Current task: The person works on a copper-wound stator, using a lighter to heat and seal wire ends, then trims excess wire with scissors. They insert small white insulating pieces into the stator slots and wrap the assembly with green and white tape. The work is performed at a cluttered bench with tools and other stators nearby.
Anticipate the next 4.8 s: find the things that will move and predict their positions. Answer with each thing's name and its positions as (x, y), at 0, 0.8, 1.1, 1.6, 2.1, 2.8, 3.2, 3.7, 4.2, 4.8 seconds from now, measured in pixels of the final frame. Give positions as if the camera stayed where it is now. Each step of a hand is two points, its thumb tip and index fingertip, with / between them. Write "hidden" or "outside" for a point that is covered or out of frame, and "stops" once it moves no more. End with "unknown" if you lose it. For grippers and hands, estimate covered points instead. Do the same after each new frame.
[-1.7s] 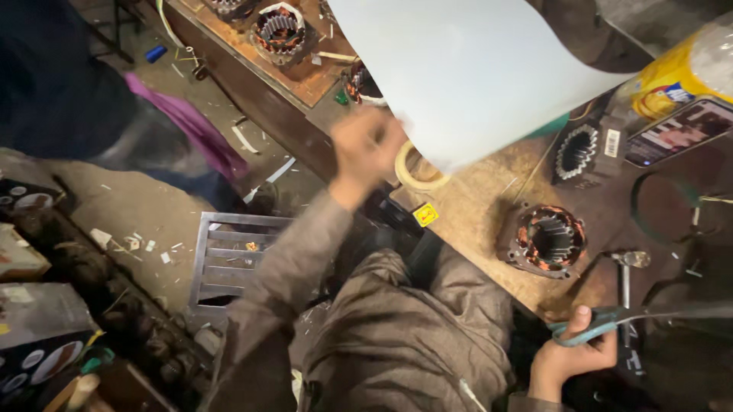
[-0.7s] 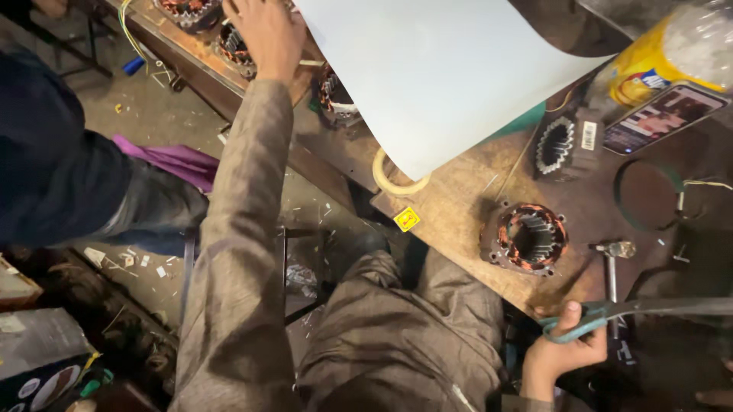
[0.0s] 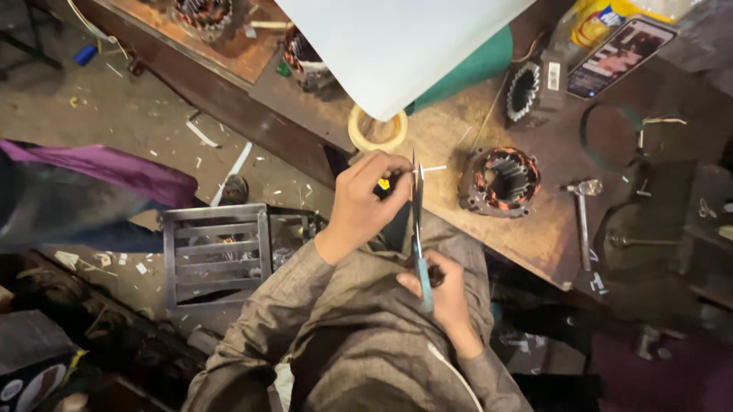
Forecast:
blue-handled scissors: (418, 229) (419, 245) (420, 241) (463, 243) (552, 229) (548, 221) stops
small white insulating strip: (421, 169) (434, 184) (436, 188) (438, 215) (439, 239) (485, 263) (509, 275) (496, 272) (495, 261) (489, 262)
left hand: (408, 175)/(407, 163) (419, 186)/(420, 177) (420, 189)/(421, 182) (394, 193)/(395, 185) (432, 234)/(431, 228) (498, 239)/(504, 221) (516, 224)/(529, 206) (528, 228)/(522, 214) (535, 225)/(547, 211) (536, 217)/(540, 210)
right hand: (400, 277)/(415, 275) (406, 279)/(422, 289) (406, 279)/(422, 288) (434, 281)/(450, 275) (553, 271)/(574, 269) (505, 264)/(504, 260) (505, 277)/(506, 274) (493, 274)/(497, 270) (491, 264)/(494, 259) (484, 264)/(487, 259)

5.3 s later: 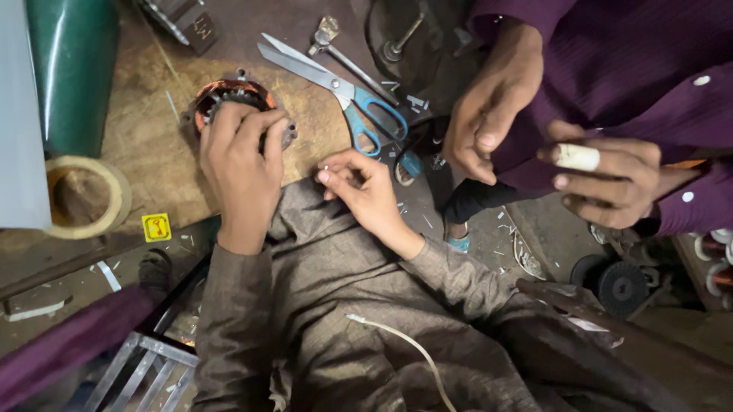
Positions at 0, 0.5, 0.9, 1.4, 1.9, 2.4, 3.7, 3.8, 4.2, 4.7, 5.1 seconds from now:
copper-wound stator: (237, 114) (243, 117) (245, 121) (245, 121) (239, 123) (239, 120) (235, 127) (233, 126) (231, 126) (241, 135) (264, 188)
small white insulating strip: (325, 168) (294, 115) (284, 121) (285, 128) (275, 126) hidden hidden hidden hidden hidden hidden
left hand: (284, 122)/(278, 115) (279, 151)/(256, 138) (279, 152)/(257, 139) (279, 154)/(256, 139) (275, 152)/(251, 146) (272, 155)/(262, 156) (270, 157)/(254, 151) (271, 157)/(256, 153) (267, 156)/(257, 150) (267, 187)/(155, 139) (243, 229)/(278, 174)
right hand: (323, 174)/(322, 165) (297, 121)/(296, 112) (287, 121)/(286, 113) (285, 121)/(295, 122) (282, 127)/(286, 121) (269, 140)/(266, 131) (263, 140)/(250, 131) (265, 142)/(248, 131) (270, 138)/(250, 130) (298, 133)/(301, 127) (263, 163)/(257, 160)

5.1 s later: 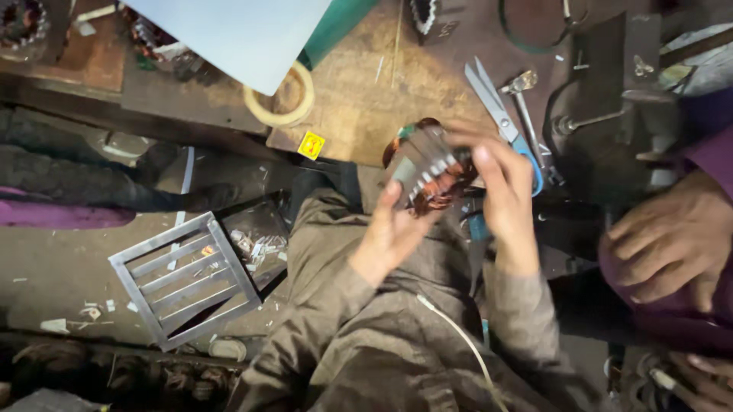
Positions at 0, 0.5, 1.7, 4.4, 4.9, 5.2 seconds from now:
copper-wound stator: (428, 167) (415, 141) (419, 130) (406, 129) stops
left hand: (398, 186)/(434, 164) (366, 162)/(410, 182) (395, 121)/(400, 91) (355, 109)/(352, 113) (356, 102)/(351, 107) (359, 100)/(352, 106)
right hand: (475, 149)/(455, 144) (443, 95)/(438, 85) outside unknown

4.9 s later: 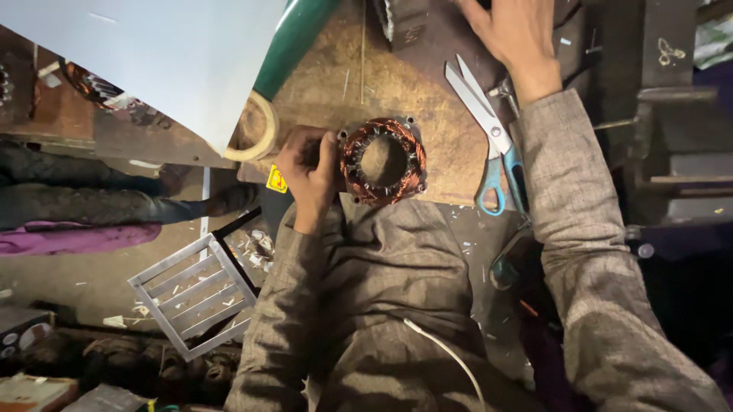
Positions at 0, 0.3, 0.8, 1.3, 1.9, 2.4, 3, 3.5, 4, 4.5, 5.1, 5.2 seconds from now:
copper-wound stator: (383, 160) (383, 160) (383, 160) (383, 160) (383, 160) (383, 160) (397, 167) (386, 165) (394, 164) (391, 164) (406, 156) (405, 156)
left hand: (332, 132)/(329, 136) (334, 132)/(328, 138) (334, 138)/(326, 143) (333, 139)/(326, 145) (331, 136)/(323, 142) (332, 137)/(320, 125) (366, 154)/(372, 131) (379, 218)/(369, 176) (381, 221)/(373, 193) (359, 221)/(372, 180) (392, 204)/(389, 183) (393, 206)/(390, 187)

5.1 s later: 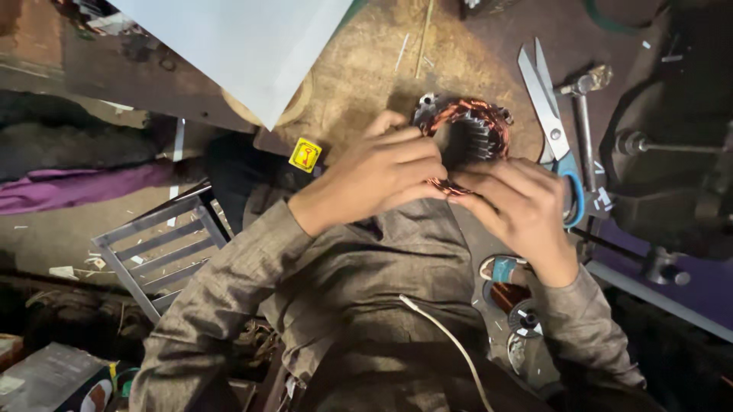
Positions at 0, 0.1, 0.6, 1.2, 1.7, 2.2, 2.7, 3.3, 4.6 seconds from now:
copper-wound stator: (464, 145) (463, 146) (462, 151) (455, 153) (448, 154) (455, 121) (454, 147) (435, 136) (435, 136)
left hand: (439, 200)/(440, 175) (442, 204)/(441, 181) (441, 213)/(453, 173) (447, 124)/(434, 107) (405, 184)/(378, 146) (423, 63)/(404, 41) (485, 203)/(474, 170) (401, 216)/(391, 188) (231, 259)/(268, 189)
right hand: (448, 199)/(459, 176) (454, 198)/(464, 179) (469, 201)/(479, 164) (467, 130)/(484, 109) (535, 110)/(532, 94) (507, 205)/(494, 166) (493, 142)/(533, 120) (449, 210)/(485, 211) (426, 197)/(464, 205)

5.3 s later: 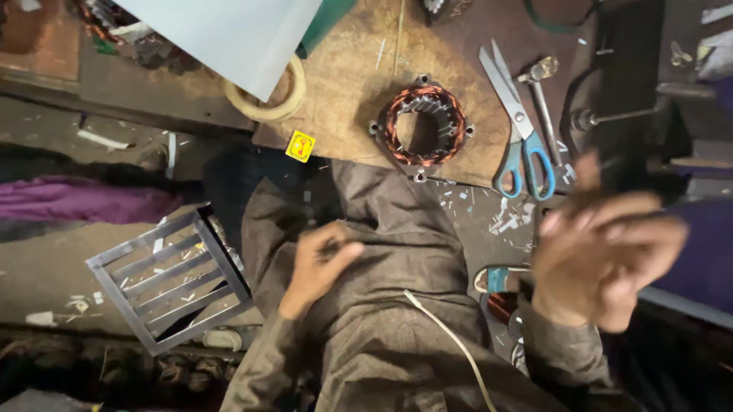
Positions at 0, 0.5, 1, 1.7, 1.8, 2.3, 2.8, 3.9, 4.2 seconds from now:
copper-wound stator: (423, 126) (423, 126) (423, 126) (428, 130) (432, 134) (439, 134) (435, 135) (425, 138) (431, 132)
left hand: (362, 248)/(346, 251) (215, 227)/(223, 236) (403, 173)/(363, 122) (372, 157)/(372, 123) (366, 154)/(364, 126) (389, 150)/(397, 102) (393, 152)/(385, 106) (249, 239)/(259, 179) (184, 271)/(198, 212)
right hand: (606, 266)/(604, 233) (496, 141)/(540, 137) (688, 149)/(687, 150) (470, 134)/(479, 132) (476, 138)/(481, 134) (477, 141)/(481, 133) (478, 139)/(482, 136) (470, 138)/(468, 136) (478, 115)/(474, 116)

